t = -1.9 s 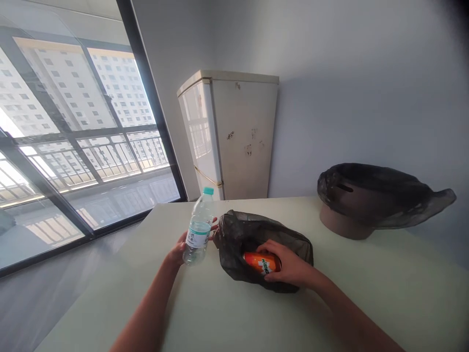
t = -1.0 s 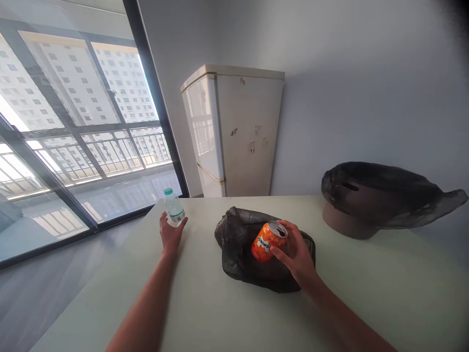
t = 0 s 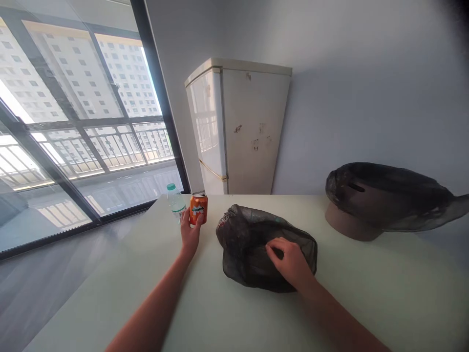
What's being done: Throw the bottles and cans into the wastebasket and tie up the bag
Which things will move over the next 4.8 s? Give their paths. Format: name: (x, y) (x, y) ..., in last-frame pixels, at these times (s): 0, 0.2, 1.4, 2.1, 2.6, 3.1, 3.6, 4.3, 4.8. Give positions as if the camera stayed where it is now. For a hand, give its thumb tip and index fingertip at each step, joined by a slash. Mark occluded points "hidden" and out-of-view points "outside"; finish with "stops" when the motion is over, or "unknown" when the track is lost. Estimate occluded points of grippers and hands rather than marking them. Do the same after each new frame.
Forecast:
orange soda can: (198, 209) (201, 210) (208, 213) stops
clear plastic bottle with teal cap: hidden hidden hidden hidden (295, 229) (297, 237) (247, 228) (243, 237) (169, 222)
black plastic bag: (260, 248) (260, 248) (267, 249) (268, 249) (269, 251) (267, 259) stops
left hand: (202, 214)/(197, 209) (206, 215)/(199, 210) (229, 237)/(236, 229) (229, 233)/(234, 224) (228, 233)/(233, 224) (228, 233)/(233, 223) (212, 228)/(218, 215) (233, 246)/(236, 226) (182, 231)/(176, 221)
right hand: (265, 247)/(264, 255) (268, 248)/(262, 246) (280, 234)/(277, 218) (278, 232)/(278, 232) (288, 224)/(289, 224) (320, 218)/(317, 229) (280, 231)/(278, 226) (272, 247)/(270, 230) (276, 246)/(280, 251)

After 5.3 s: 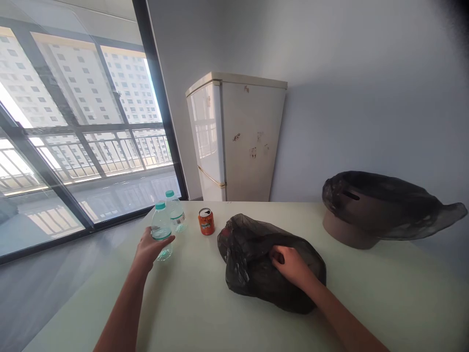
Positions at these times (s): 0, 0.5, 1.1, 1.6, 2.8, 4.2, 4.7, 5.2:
clear plastic bottle with teal cap: (162, 232) (160, 234) (156, 235) (156, 244) stops
orange soda can: hidden hidden hidden hidden hidden (286, 258) (247, 259) (241, 262)
black plastic bag: (265, 264) (265, 264) (265, 264) (265, 264) (267, 262) (266, 280) (286, 264) (286, 264)
left hand: (175, 235)/(160, 229) (169, 230)/(152, 219) (164, 220)/(147, 218) (152, 221)/(143, 216) (224, 240)/(224, 231) (229, 244)/(225, 232) (225, 264)/(232, 242) (242, 284)/(242, 247)
right hand: (275, 258)/(272, 261) (275, 259)/(272, 262) (274, 259)/(271, 262) (275, 258)/(271, 262) (267, 253)/(269, 234) (296, 238)/(277, 234) (263, 275)/(259, 244) (257, 286)/(250, 248)

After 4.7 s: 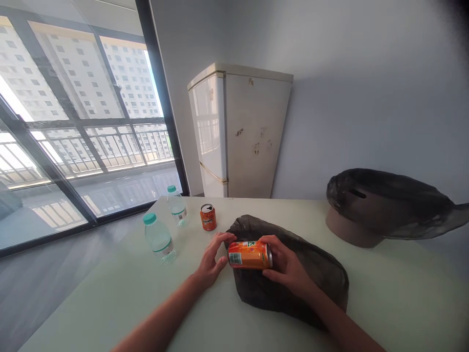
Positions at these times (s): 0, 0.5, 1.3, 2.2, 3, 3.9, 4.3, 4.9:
orange soda can: (250, 255) (243, 259) (237, 265) (222, 242) (211, 238) (211, 239) (207, 238) hidden
left hand: (227, 260)/(234, 238) (244, 280)/(245, 243) (246, 283)/(243, 247) (231, 246)/(221, 227) (221, 238)/(213, 226) (216, 238)/(214, 229) (208, 236)/(210, 232) (208, 238)/(209, 243)
right hand: (265, 272)/(262, 241) (259, 282)/(253, 244) (258, 305)/(249, 249) (256, 279)/(249, 242) (257, 282)/(244, 252) (257, 280)/(245, 252) (257, 278)/(245, 256) (256, 284)/(245, 268)

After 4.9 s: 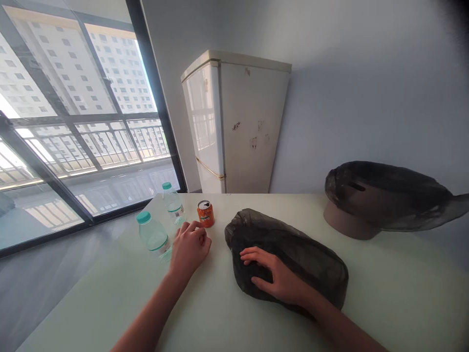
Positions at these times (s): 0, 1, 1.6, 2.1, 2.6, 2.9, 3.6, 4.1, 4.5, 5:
black plastic bag: (288, 257) (288, 257) (286, 276) (291, 291) (292, 299) (293, 288) (280, 254) (311, 262) (310, 291) (305, 294)
left hand: (205, 235)/(207, 241) (216, 239)/(221, 234) (245, 264)/(251, 250) (238, 274)/(250, 282) (232, 277)/(245, 282) (229, 276)/(241, 281) (228, 269)/(236, 271) (230, 261)/(246, 259) (226, 267)/(244, 264) (244, 274)/(254, 271)
right hand: (255, 281)/(243, 264) (263, 291)/(244, 284) (290, 258)/(277, 256) (285, 240)/(277, 228) (276, 234)/(268, 224) (263, 217)/(262, 218) (323, 245)/(314, 242) (404, 274)/(388, 262) unknown

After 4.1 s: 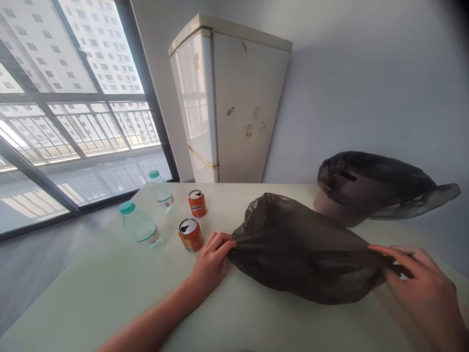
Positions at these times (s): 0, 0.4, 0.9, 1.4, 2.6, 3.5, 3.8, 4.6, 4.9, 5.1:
black plastic bag: (300, 250) (298, 277) (293, 280) (282, 276) (258, 258) (243, 245) (238, 244) (271, 245) stops
left hand: (221, 250)/(238, 249) (217, 257)/(235, 253) (234, 262)/(244, 259) (233, 262)/(248, 257) (240, 265)/(250, 248) (300, 247)/(298, 227) (278, 239)/(267, 220) (240, 236)/(239, 220) (255, 257)/(253, 237) (256, 257)/(255, 236)

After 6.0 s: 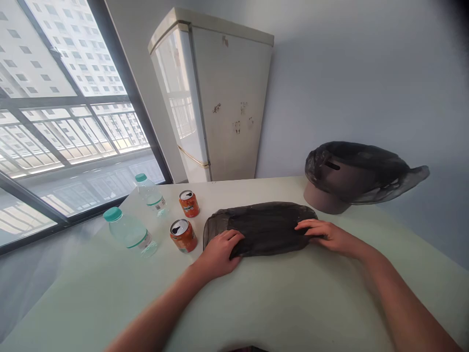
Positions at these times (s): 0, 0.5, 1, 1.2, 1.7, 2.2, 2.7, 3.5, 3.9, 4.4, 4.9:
black plastic bag: (262, 230) (281, 240) (280, 242) (280, 243) (269, 237) (270, 235) (259, 233) stops
left hand: (237, 256)/(246, 241) (233, 236)/(234, 233) (222, 224)/(225, 223) (225, 226)/(229, 221) (236, 247)/(246, 240) (228, 231)/(234, 224) (249, 240)/(247, 220) (253, 249)/(249, 227) (254, 249)/(248, 226) (241, 240)/(234, 220) (243, 238)/(237, 218)
right hand: (310, 241)/(303, 241) (321, 223)/(319, 227) (315, 229)/(314, 226) (312, 228)/(309, 219) (315, 260)/(301, 242) (300, 224)/(304, 229) (271, 235)/(258, 217) (275, 222)/(268, 212) (296, 210)/(290, 206) (282, 215)/(278, 206) (286, 212)/(279, 201)

